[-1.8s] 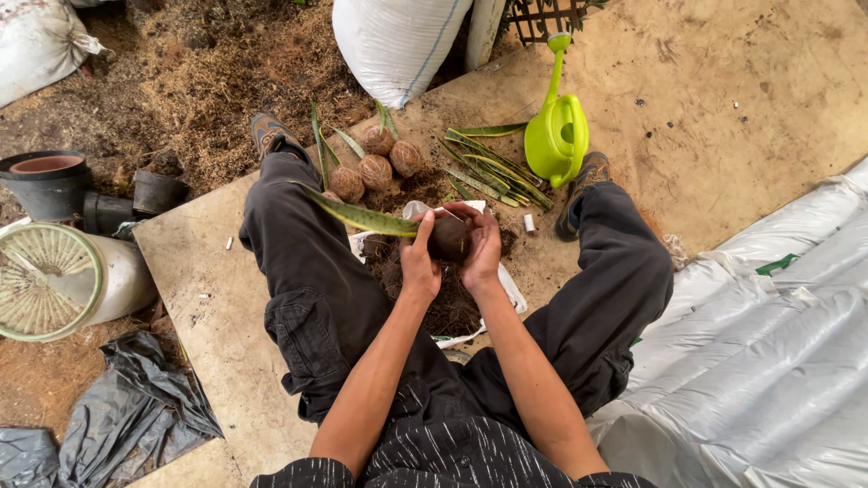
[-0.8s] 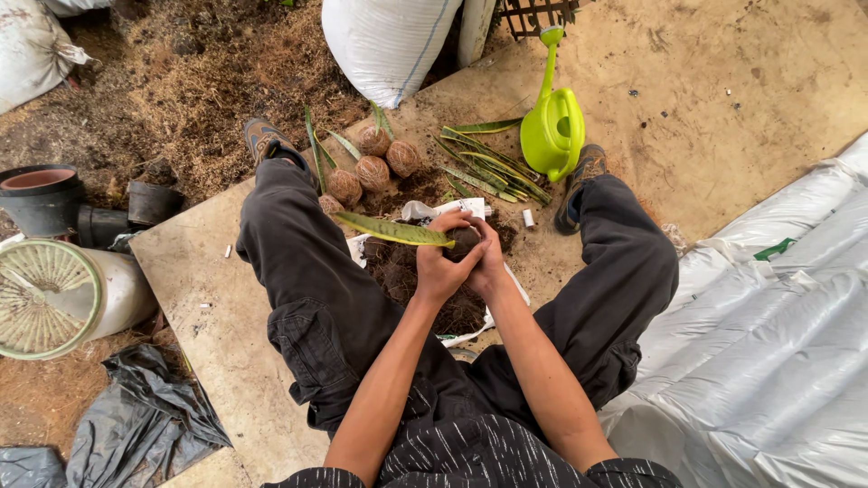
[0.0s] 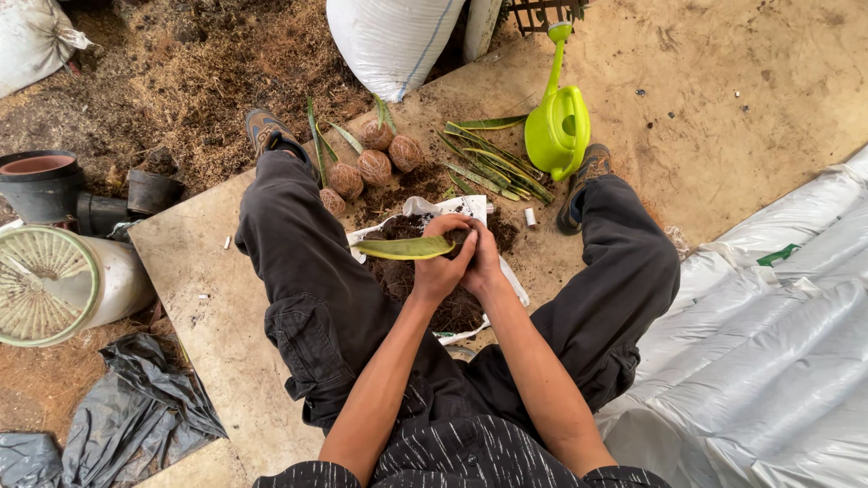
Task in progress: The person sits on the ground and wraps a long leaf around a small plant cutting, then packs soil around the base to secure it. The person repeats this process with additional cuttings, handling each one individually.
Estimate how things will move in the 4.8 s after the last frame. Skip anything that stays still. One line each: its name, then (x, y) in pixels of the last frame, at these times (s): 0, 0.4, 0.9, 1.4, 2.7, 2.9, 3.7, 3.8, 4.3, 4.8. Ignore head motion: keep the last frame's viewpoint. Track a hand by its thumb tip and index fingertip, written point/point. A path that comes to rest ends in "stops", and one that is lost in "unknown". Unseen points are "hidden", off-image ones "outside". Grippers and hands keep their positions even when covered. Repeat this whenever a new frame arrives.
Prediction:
snake plant leaf cutting with soil ball: (453, 244) (453, 246) (441, 236) (442, 232) (431, 221) (432, 220) (428, 223) (438, 234) (435, 233) (443, 233)
left hand: (472, 237)/(462, 228) (473, 236)/(463, 228) (456, 224)/(449, 223) (464, 230)/(450, 216) (425, 209)/(427, 201) (428, 211)/(429, 202) (441, 220)/(436, 207) (453, 223)/(444, 215) (442, 221)/(437, 214) (442, 221)/(439, 214)
right hand: (473, 214)/(452, 216) (483, 208)/(438, 209) (471, 215)/(455, 218) (470, 212)/(439, 225) (444, 226)/(443, 199) (447, 226)/(443, 200) (450, 227)/(439, 197) (474, 217)/(447, 221) (485, 207)/(450, 201) (492, 201)/(447, 196)

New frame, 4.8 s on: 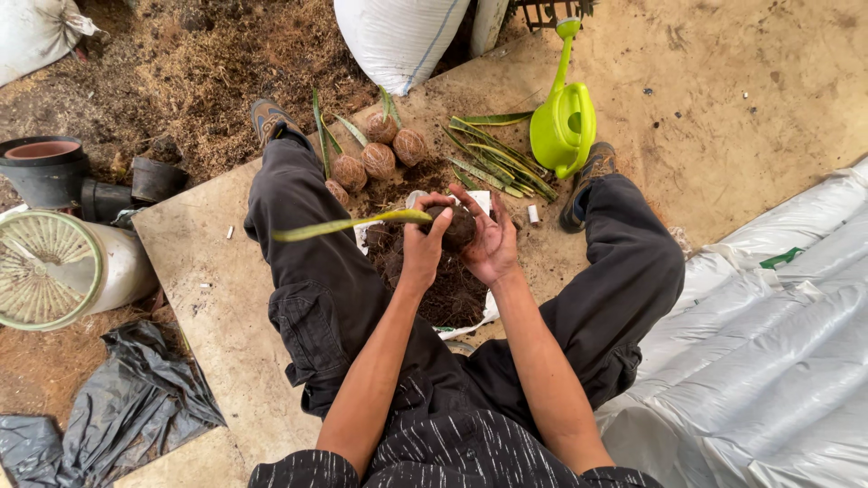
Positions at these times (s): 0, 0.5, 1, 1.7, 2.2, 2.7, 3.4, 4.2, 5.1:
snake plant leaf cutting with soil ball: (449, 224) (453, 232) (460, 248) (417, 217) (414, 225) (414, 229) stops
left hand: (448, 212)/(445, 204) (457, 220)/(455, 215) (474, 235)/(468, 226) (443, 213)/(421, 204) (435, 225)/(415, 215) (434, 227)/(415, 218) (438, 231)/(419, 221) stops
right hand: (500, 193)/(454, 187) (494, 193)/(448, 193) (475, 228)/(459, 229) (467, 202)/(451, 213) (442, 285)/(444, 268) (450, 266)/(458, 266) (460, 247)/(466, 245) (428, 286)/(436, 277) (424, 268)/(432, 249)

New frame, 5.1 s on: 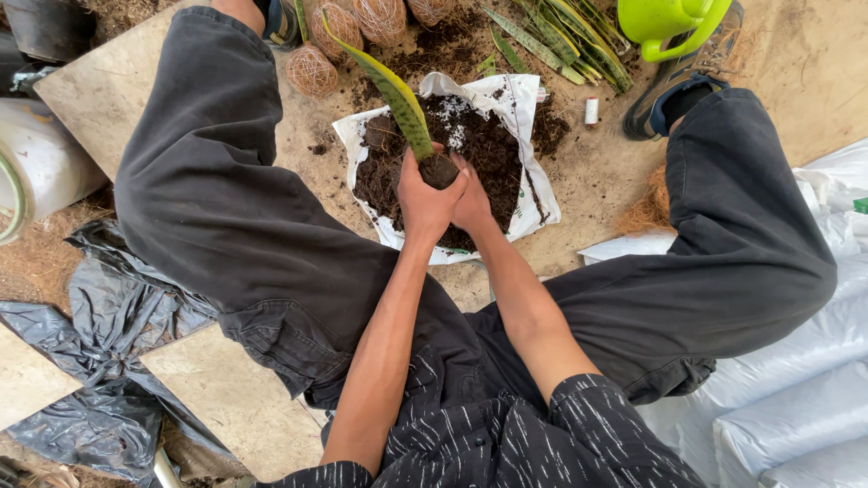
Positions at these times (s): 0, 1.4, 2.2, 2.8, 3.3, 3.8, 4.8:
snake plant leaf cutting with soil ball: (435, 168) (442, 161) (440, 158) (462, 219) (492, 235) (530, 246) (514, 265)
left hand: (464, 172)/(438, 148) (468, 166)/(441, 140) (470, 165)/(441, 138) (505, 234)/(474, 188) (526, 295)/(506, 249) (555, 317)/(540, 276) (541, 343)/(533, 305)
right hand: (439, 179)/(452, 150) (433, 205)/(440, 178) (466, 163)/(461, 168) (498, 227)/(486, 209) (556, 225)/(517, 220) (569, 204)/(526, 195) (552, 219)/(516, 207)

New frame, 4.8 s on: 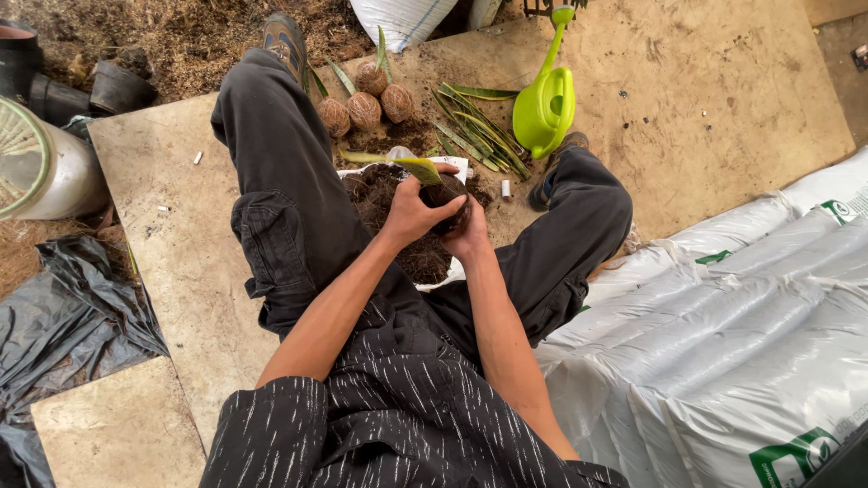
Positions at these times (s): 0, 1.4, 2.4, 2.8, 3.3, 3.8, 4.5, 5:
snake plant leaf cutting with soil ball: (442, 194) (454, 196) (453, 198) (445, 186) (456, 194) (456, 203) (458, 205) (444, 206)
left hand: (460, 202)/(452, 172) (475, 204)/(461, 183) (473, 202)/(456, 183) (465, 195)/(459, 175) (474, 207)/(470, 182) (477, 208)/(468, 185) (479, 210)/(466, 190) (458, 214)/(463, 191)

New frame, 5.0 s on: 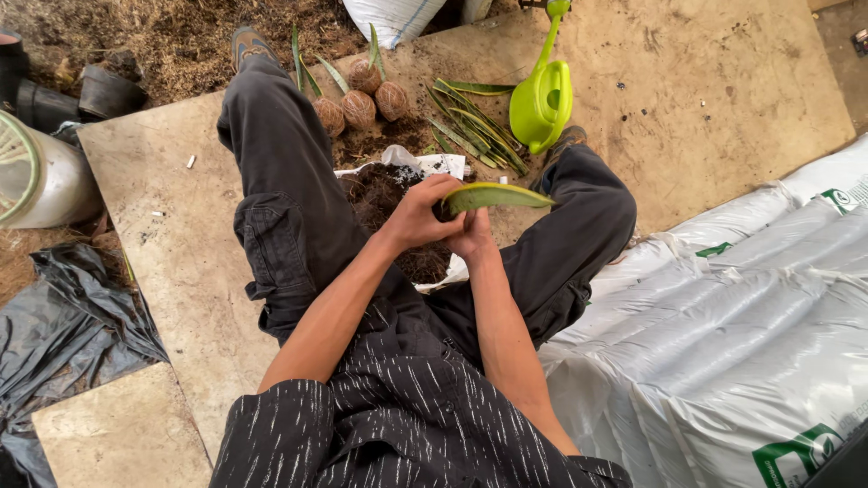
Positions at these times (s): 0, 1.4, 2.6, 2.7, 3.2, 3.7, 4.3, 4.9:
snake plant leaf cutting with soil ball: (448, 209) (457, 211) (453, 215) (454, 213) (453, 217) (470, 212) (449, 209) (455, 200)
left hand: (462, 217)/(467, 194) (470, 218)/(468, 199) (463, 229)/(469, 205) (465, 225)/(469, 202) (461, 228)/(464, 210) (479, 221)/(475, 200) (469, 220)/(469, 206) (474, 210)/(467, 181)
right hand: (478, 192)/(449, 193) (472, 191)/(459, 190) (466, 184)/(447, 189) (469, 186)/(445, 192) (466, 185)/(449, 189) (475, 187)/(464, 189) (487, 175)/(432, 182) (470, 181)/(445, 187)

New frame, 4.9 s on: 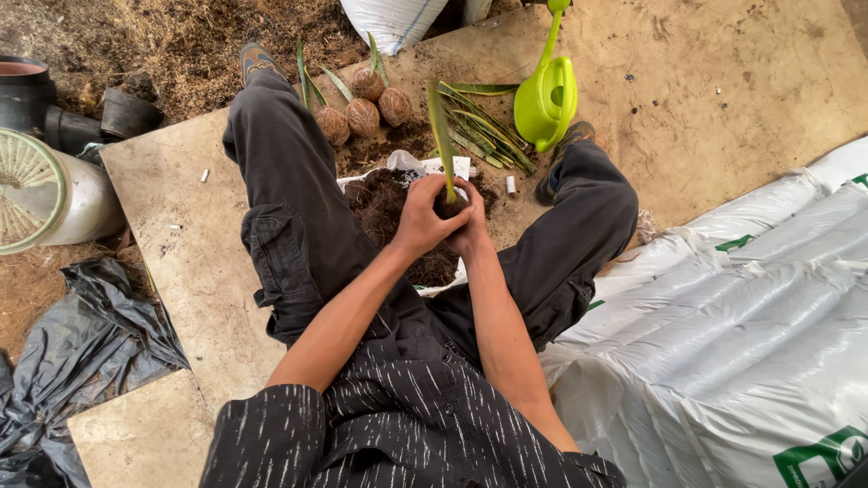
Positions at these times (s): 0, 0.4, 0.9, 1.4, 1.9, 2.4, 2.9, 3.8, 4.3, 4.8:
left hand: (468, 214)/(459, 185) (476, 209)/(466, 190) (472, 203)/(461, 187) (467, 210)/(461, 190) (465, 219)/(464, 197) (468, 220)/(465, 210) (465, 217)/(457, 192) (471, 216)/(463, 189) (465, 203)/(460, 179) (469, 196)/(463, 175)

